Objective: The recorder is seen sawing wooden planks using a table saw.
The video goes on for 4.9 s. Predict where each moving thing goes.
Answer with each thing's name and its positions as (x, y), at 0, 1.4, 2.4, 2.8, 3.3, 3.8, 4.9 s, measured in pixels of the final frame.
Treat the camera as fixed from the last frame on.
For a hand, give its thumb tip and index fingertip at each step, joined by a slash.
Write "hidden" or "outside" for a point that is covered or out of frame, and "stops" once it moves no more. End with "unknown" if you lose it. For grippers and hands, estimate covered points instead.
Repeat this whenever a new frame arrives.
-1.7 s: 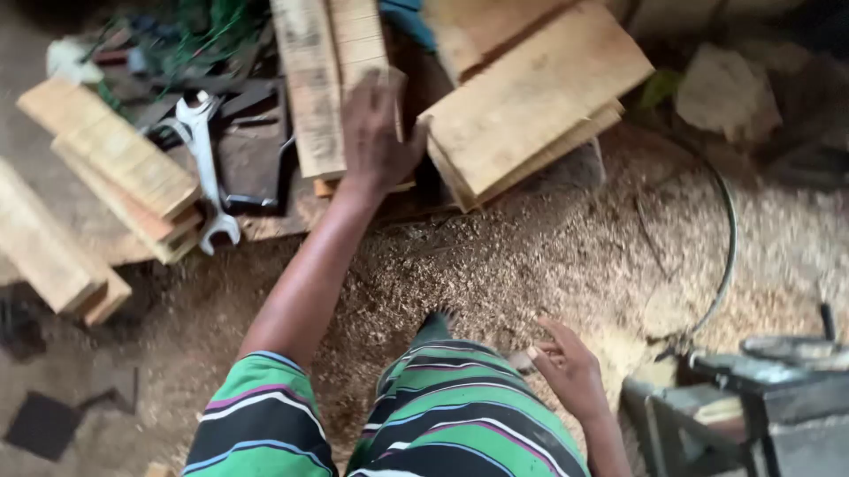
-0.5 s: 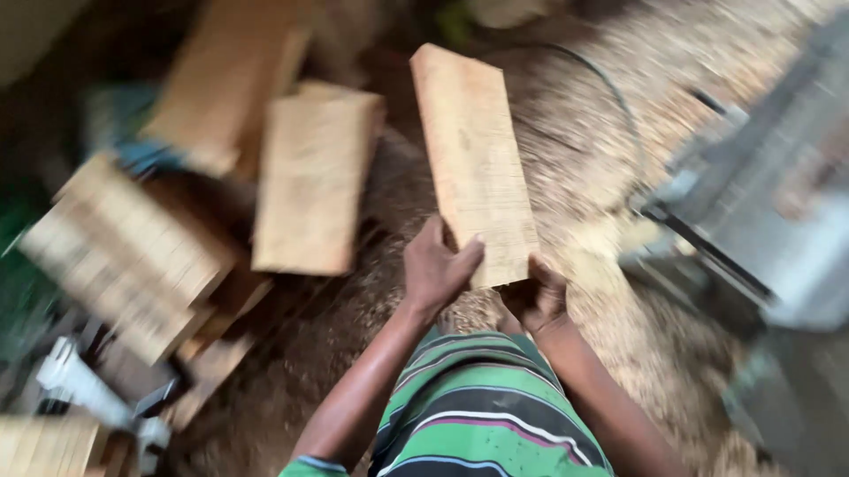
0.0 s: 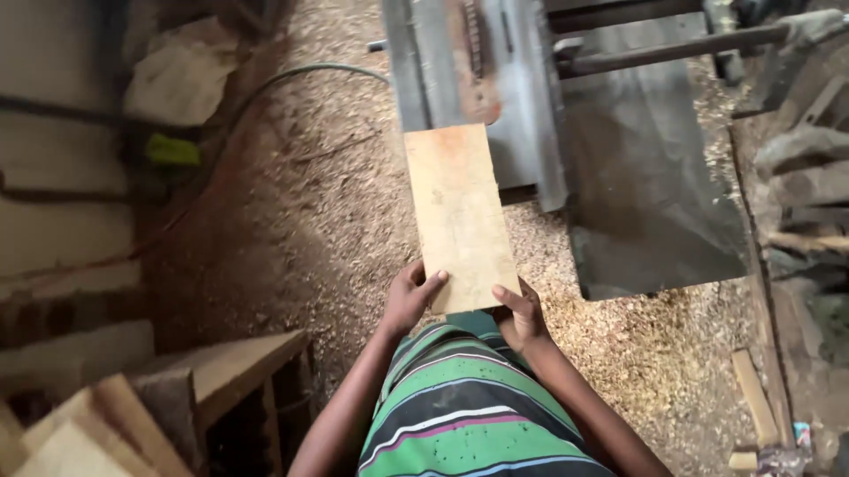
long pale wooden plank: (460, 216) (580, 261) (586, 304) (570, 333) (575, 327) (567, 322) (571, 270)
left hand: (444, 272)/(440, 263) outside (139, 4)/outside (353, 125)/(347, 101) unknown
right hand: (496, 290)/(487, 268) (508, 260)/(497, 262) (556, 317)/(544, 322) (571, 391)/(561, 385) (573, 385)/(564, 378) (572, 381)/(560, 378) (568, 341)/(541, 344)

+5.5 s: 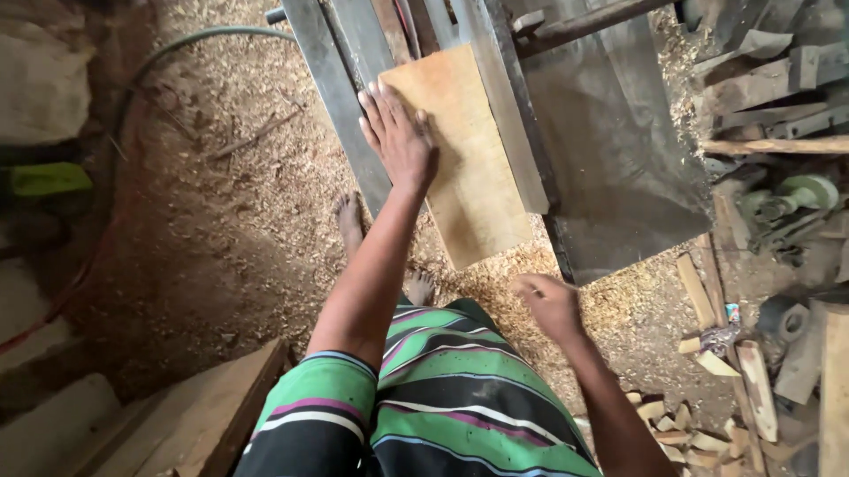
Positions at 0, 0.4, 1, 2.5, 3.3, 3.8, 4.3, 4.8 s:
long pale wooden plank: (458, 156) (466, 143) (458, 145) (458, 122) (455, 122) (452, 113) (452, 108) (451, 106)
left hand: (421, 114)/(381, 83) (416, 97)/(387, 69) (417, 102)/(387, 72) (405, 76)/(374, 48) (403, 67)/(371, 39) (403, 61)/(371, 32) (402, 59)/(372, 30) (404, 55)/(371, 23)
right hand: (517, 287)/(518, 281) (537, 227)/(519, 209) (522, 217)/(510, 196) (518, 200)/(514, 173) (513, 191)/(516, 176) (509, 184)/(505, 161) stops

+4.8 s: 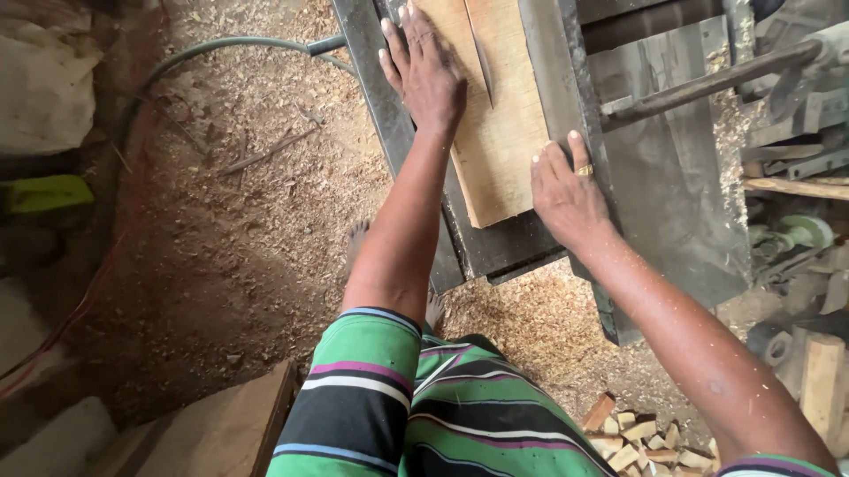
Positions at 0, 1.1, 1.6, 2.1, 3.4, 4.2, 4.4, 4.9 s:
long pale wooden plank: (491, 101) (501, 230) (529, 323) (483, 221) (486, 183) (481, 153) (481, 151) (479, 139)
left hand: (442, 44)/(411, 7) (450, 204)/(423, 169) (517, 359)/(486, 322) (492, 257)/(477, 275) (453, 179)/(417, 157) (446, 146)/(410, 125) (445, 143)/(409, 122) (442, 132)/(407, 110)
right hand: (543, 183)/(538, 157) (532, 309)/(507, 287) (588, 281)/(578, 244) (535, 328)/(509, 269) (537, 261)/(523, 226) (537, 239)/(518, 198) (536, 233)/(516, 193) (529, 220)/(513, 182)

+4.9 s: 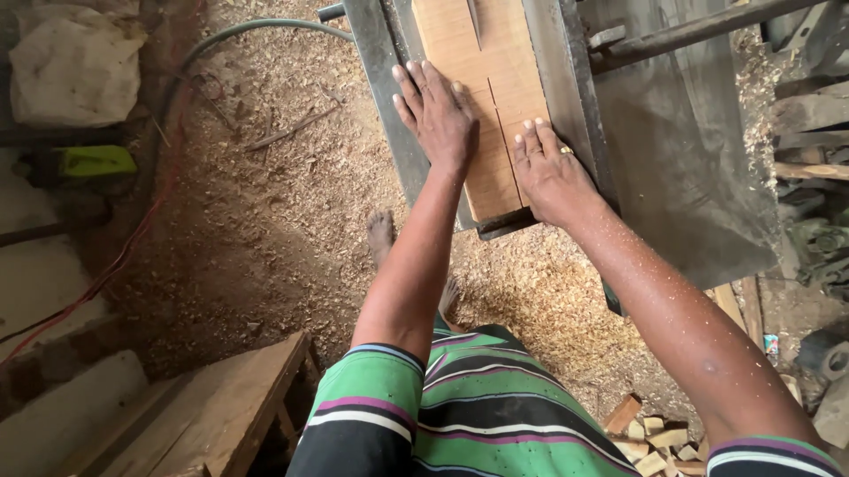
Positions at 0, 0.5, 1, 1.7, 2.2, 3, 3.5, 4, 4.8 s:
long pale wooden plank: (490, 90) (488, 91) (492, 90) (474, 135) (465, 144) (471, 145) (513, 216) (525, 169) (522, 102)
narrow sawn wooden strip: hidden hidden hidden (551, 151) (634, 328) (724, 166) (707, 202) stops
left hand: (454, 83)/(422, 62) (453, 77)/(419, 57) (458, 74)/(421, 50) (460, 120)/(423, 96) (450, 134)/(412, 112) (510, 168)/(442, 120) (516, 249)/(514, 209) (505, 180)/(484, 178) (523, 115)/(507, 116)
right hand: (537, 173)/(522, 134) (538, 172)/(521, 128) (538, 182)/(520, 131) (577, 269)/(591, 235) (725, 474)/(697, 416) (642, 269)/(684, 224) (582, 349)/(620, 316) (567, 261)/(550, 264) (545, 215)/(531, 159)

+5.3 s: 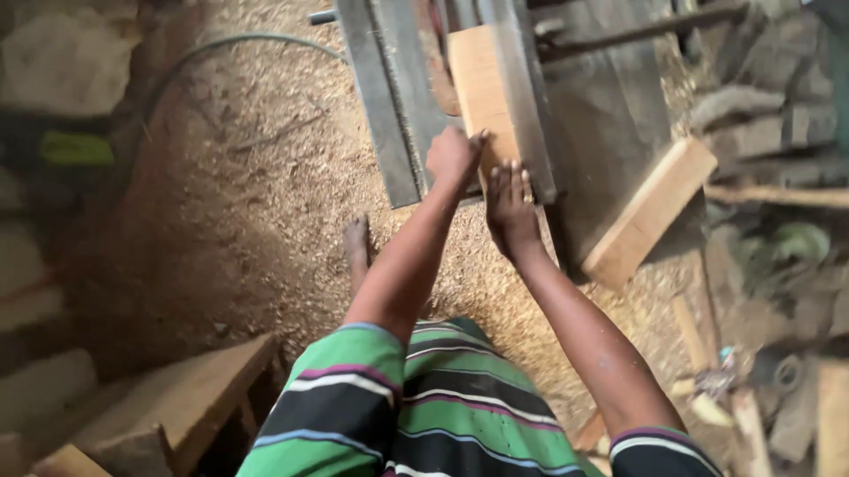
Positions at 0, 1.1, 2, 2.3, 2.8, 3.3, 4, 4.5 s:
long pale wooden plank: (486, 109) (670, 184) outside outside outside outside outside outside
narrow sawn wooden strip: (650, 212) (616, 161) (307, 445) outside outside outside outside outside
left hand: (487, 133)/(467, 146) (460, 349)/(446, 323) outside/(341, 420) outside outside outside outside outside
right hand: (501, 200)/(500, 167) (572, 226)/(640, 228) unknown

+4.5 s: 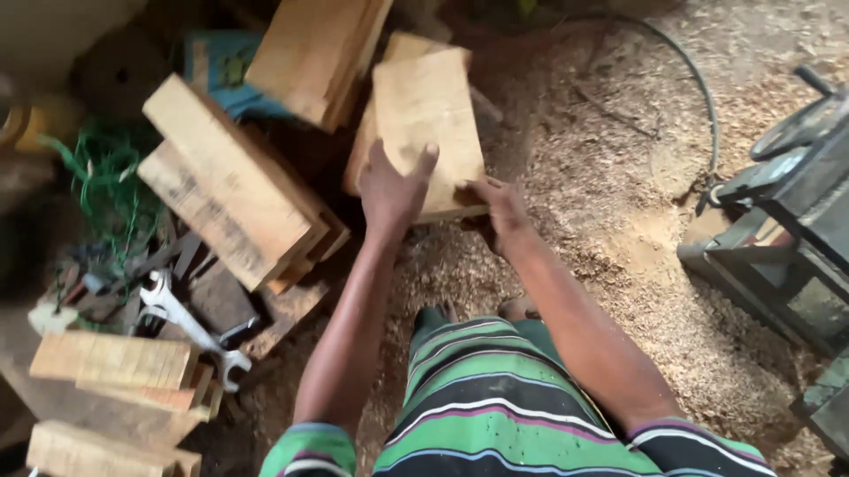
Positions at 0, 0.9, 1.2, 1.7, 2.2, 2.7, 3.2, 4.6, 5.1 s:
short wide wooden plank: (427, 133) outside outside outside outside outside outside outside outside
left hand: (437, 156)/(381, 145) (794, 305)/(819, 286) (828, 276)/(831, 235) (847, 259)/(839, 227) outside/(842, 222) outside unknown
right hand: (468, 182)/(460, 192) (771, 362)/(789, 331) (786, 355)/(811, 330) outside outside outside outside outside outside

